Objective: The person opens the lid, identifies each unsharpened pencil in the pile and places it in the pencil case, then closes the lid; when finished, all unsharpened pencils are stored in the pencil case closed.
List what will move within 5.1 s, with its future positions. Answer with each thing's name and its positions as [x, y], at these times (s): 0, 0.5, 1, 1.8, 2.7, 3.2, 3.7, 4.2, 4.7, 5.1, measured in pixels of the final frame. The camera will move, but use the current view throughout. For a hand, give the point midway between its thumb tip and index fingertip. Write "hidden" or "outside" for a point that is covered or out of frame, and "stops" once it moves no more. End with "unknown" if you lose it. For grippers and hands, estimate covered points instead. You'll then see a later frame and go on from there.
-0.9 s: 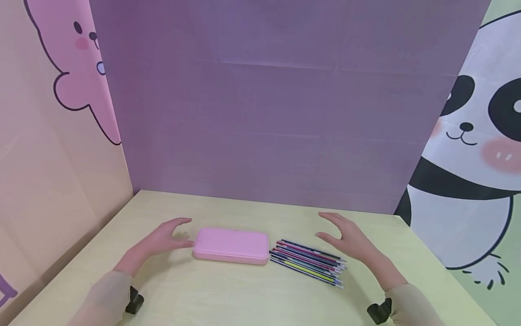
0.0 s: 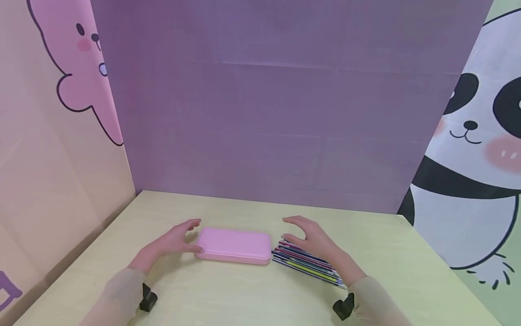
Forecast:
pink pencil case: [234, 245] [234, 245] [233, 245] [232, 245] [229, 240] stops
right hand: [291, 226] [275, 234] [258, 237] [249, 247] [250, 239] [248, 239] [250, 238] stops

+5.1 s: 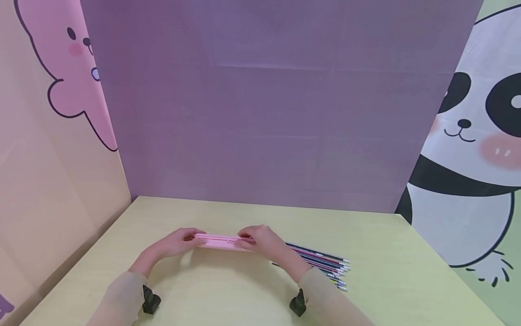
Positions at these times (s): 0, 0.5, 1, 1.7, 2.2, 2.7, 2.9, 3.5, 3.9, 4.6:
left hand: [218, 235] [218, 239] [219, 239] [217, 241] [216, 239] [214, 241] [215, 240] [215, 245] [215, 247] [215, 238]
right hand: [248, 238] [253, 241] [252, 239] [254, 230] [264, 225] [271, 224] [274, 228] [275, 238] stops

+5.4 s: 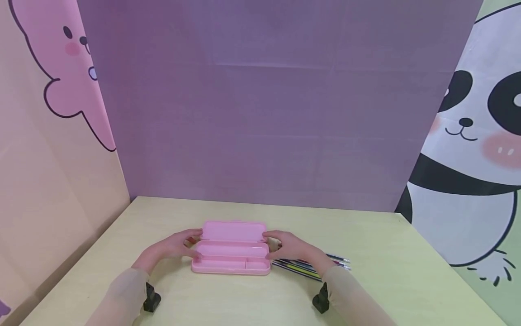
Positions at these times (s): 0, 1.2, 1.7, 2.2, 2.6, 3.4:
right hand: [273, 242] [300, 234] [315, 236] [326, 241] [333, 247] [339, 253]

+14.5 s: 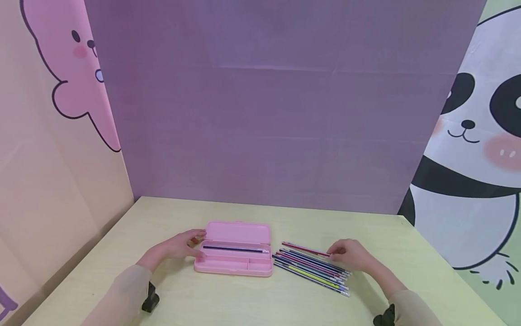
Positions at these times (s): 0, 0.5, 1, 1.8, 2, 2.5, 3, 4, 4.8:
red striped pencil: [313, 251] [307, 251] [298, 247] [277, 242] [270, 242] [254, 246] [245, 248] [234, 251] [235, 251]
right hand: [335, 254] [332, 250] [323, 247] [303, 241] [297, 241] [281, 244] [272, 245] [262, 249] [262, 249]

